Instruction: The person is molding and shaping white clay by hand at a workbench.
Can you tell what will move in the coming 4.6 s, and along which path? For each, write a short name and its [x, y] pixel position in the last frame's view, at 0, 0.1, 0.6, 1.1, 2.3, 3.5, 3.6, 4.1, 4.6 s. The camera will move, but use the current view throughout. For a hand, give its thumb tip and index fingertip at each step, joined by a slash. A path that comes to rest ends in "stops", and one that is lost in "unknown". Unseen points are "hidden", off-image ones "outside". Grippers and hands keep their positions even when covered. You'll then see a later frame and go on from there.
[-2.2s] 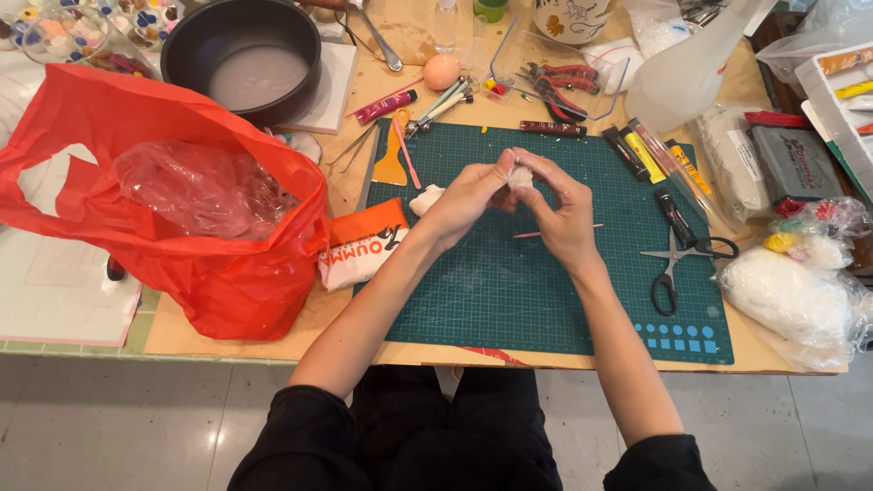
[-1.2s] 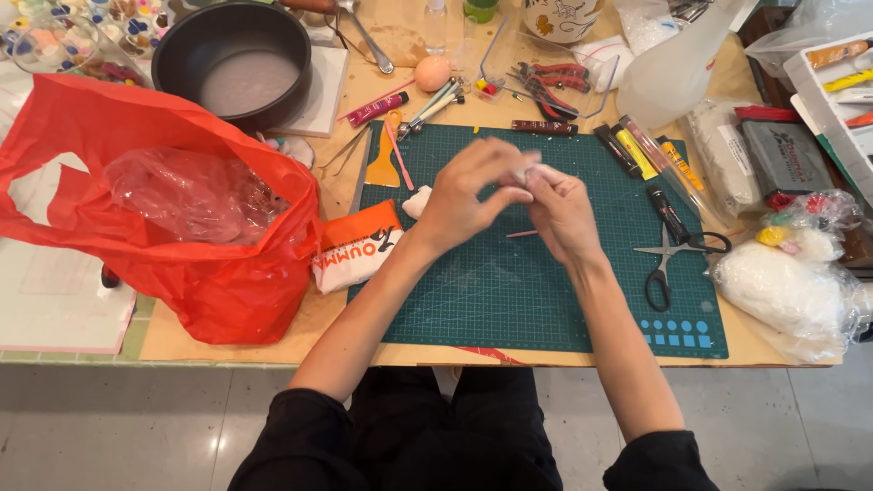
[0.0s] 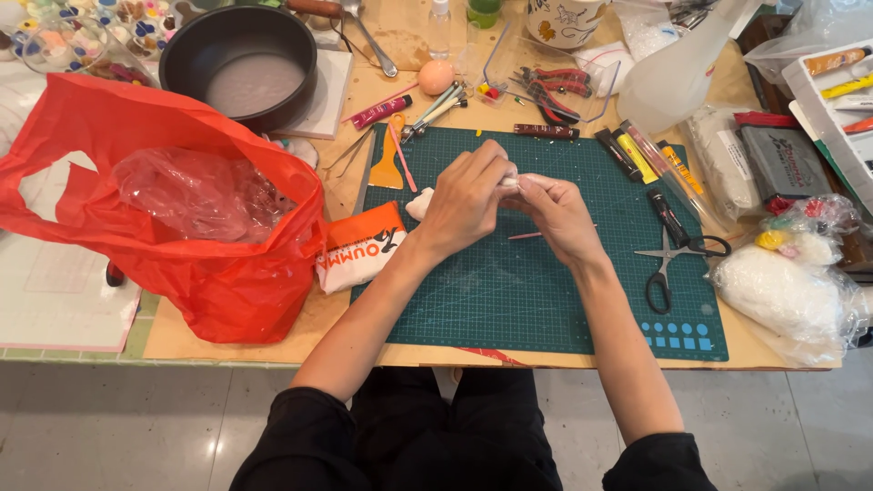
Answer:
small piece of white clay: [509, 181] [509, 177] [524, 179] [519, 176] [572, 147] [547, 160] [557, 158] [559, 164] [538, 177]
left hand: [504, 185]/[508, 174] [510, 184]/[509, 172] [515, 187]/[527, 162] [499, 193]/[499, 189] [475, 144]/[487, 123] [473, 139]/[477, 111] [475, 143]/[488, 125] [491, 156]/[510, 147] [491, 157]/[500, 157]
right hand: [523, 181]/[501, 186] [524, 179]/[502, 183] [535, 171]/[512, 176] [516, 180]/[501, 180] [579, 147]/[559, 146] [555, 157]/[537, 136] [567, 155]/[549, 152] [573, 154]/[547, 164] [542, 175]/[534, 165]

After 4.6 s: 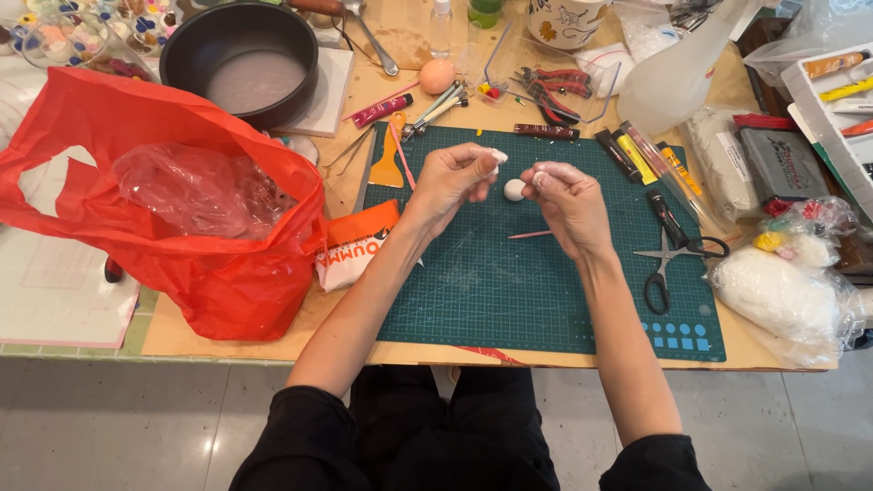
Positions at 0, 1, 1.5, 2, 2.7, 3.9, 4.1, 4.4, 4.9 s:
small piece of white clay: [537, 179] [526, 177] [534, 175] [525, 173] [566, 186] hidden hidden hidden hidden
left hand: [491, 159]/[500, 159] [503, 173]/[514, 159] [500, 168]/[507, 164] [488, 157]/[498, 150] [490, 165]/[494, 167] [579, 219]/[587, 179] [576, 231]/[578, 189] [583, 240]/[580, 180] [575, 244]/[575, 184]
right hand: [541, 177]/[534, 167] [539, 169]/[519, 167] [550, 165]/[526, 184] [533, 175]/[515, 160] [562, 191]/[569, 179] [607, 155]/[526, 131] [668, 159]/[572, 116] [626, 162]/[529, 134] [655, 166]/[558, 125]

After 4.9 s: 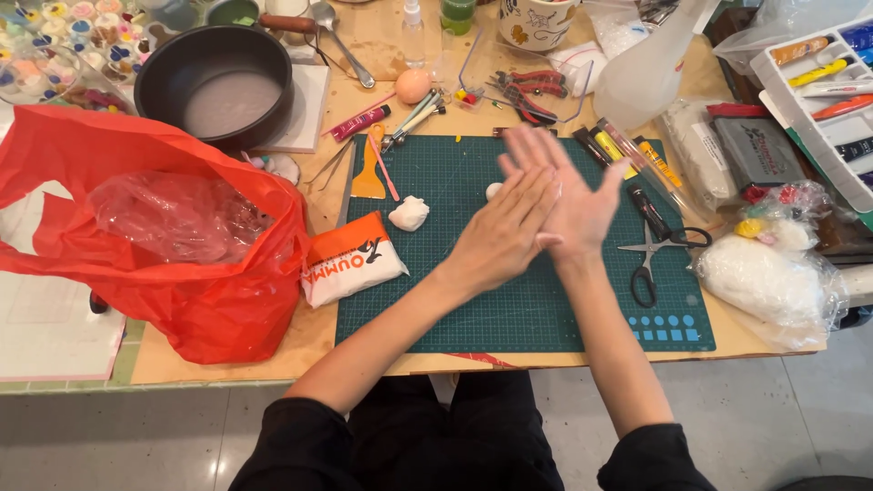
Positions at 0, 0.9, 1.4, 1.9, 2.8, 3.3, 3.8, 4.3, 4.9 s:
left hand: [561, 242]/[556, 182] [577, 257]/[579, 196] [574, 227]/[583, 185] [537, 199]/[532, 194] [497, 183]/[496, 171] [496, 174]/[502, 163] [527, 211]/[530, 195] [548, 237]/[564, 201] [552, 233]/[570, 195]
right hand: [635, 159]/[536, 125] [690, 175]/[622, 114] [659, 178]/[606, 115] [601, 158]/[514, 133] [507, 178]/[481, 178] [529, 164]/[490, 178] [585, 153]/[500, 140] [634, 155]/[543, 123] [605, 157]/[510, 138]

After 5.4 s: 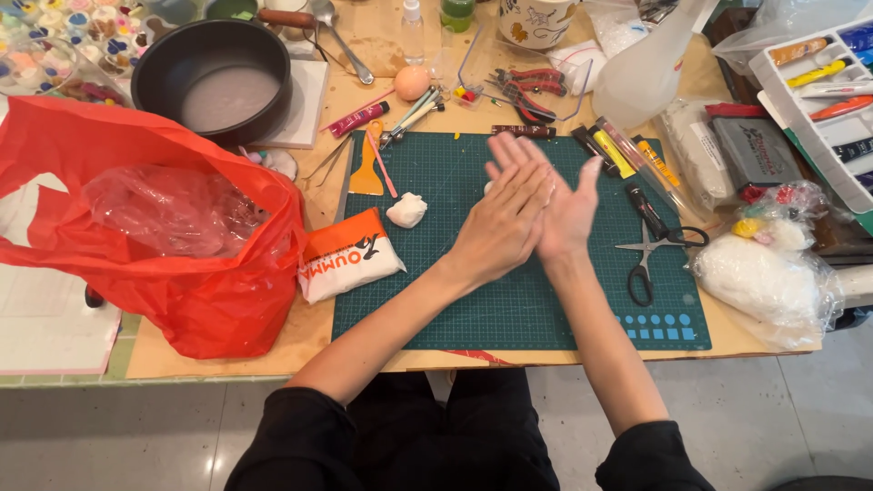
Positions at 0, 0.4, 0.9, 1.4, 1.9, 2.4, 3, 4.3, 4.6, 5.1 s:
small piece of white clay: hidden hidden hidden [559, 196] hidden hidden [491, 185] [527, 164] [522, 163] [507, 176]
left hand: [540, 225]/[553, 183] [552, 228]/[564, 188] [545, 200]/[542, 171] [454, 134]/[466, 146] [526, 208]/[527, 193] [526, 218]/[532, 197] [485, 177]/[492, 192] [470, 158]/[515, 168] [491, 171]/[500, 183] [502, 184]/[501, 167]
right hand: [607, 156]/[518, 134] [612, 158]/[521, 132] [573, 153]/[529, 143] [589, 150]/[552, 138] [582, 151]/[514, 131] [575, 151]/[528, 132] [492, 192]/[482, 159] [524, 166]/[523, 139] [528, 161]/[513, 158] [520, 177]/[491, 182]

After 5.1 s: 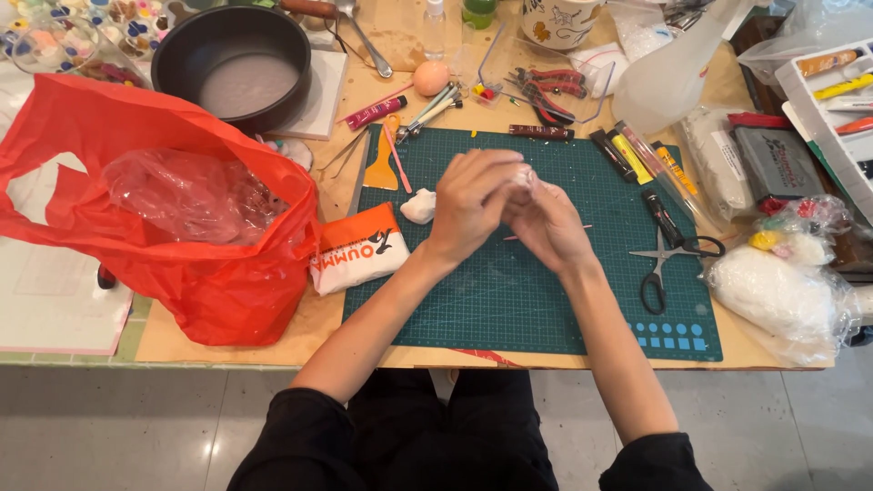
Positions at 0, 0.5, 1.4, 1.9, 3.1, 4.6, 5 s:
small piece of white clay: [524, 177] [523, 180] hidden hidden hidden [554, 199] hidden
left hand: [519, 185]/[519, 169] [520, 201]/[524, 178] [544, 219]/[562, 189] [589, 271]/[584, 185] [672, 222]/[687, 133] [607, 101]/[572, 44] [674, 256]/[692, 180]
right hand: [535, 178]/[506, 183] [523, 181]/[498, 181] [615, 160]/[529, 146] [650, 167]/[551, 129] [605, 172]/[526, 140] [582, 161]/[540, 141] [623, 174]/[565, 138]

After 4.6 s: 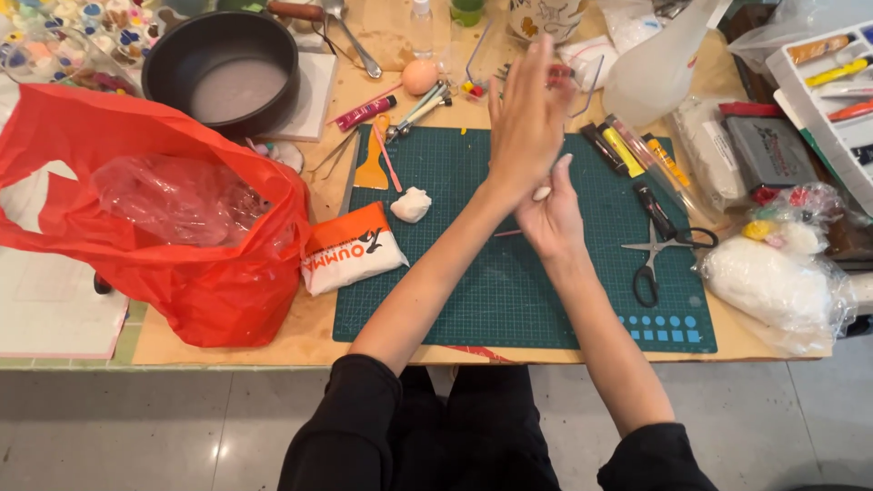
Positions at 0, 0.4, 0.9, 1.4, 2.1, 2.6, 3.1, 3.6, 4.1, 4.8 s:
left hand: [589, 93]/[553, 37] [659, 247]/[675, 169] [692, 266]/[716, 175] [646, 200]/[660, 118] [653, 257]/[675, 172] [627, 173]/[620, 84] [641, 233]/[641, 144] [653, 244]/[662, 155] [634, 198]/[641, 119] [597, 134]/[593, 78]
right hand: [570, 154]/[526, 135] [607, 165]/[550, 131] [606, 159]/[518, 140] [591, 155]/[506, 141] [569, 160]/[498, 155] [578, 150]/[507, 131] [633, 174]/[582, 119] [577, 163]/[511, 137] [572, 157]/[487, 146] [579, 150]/[499, 141]

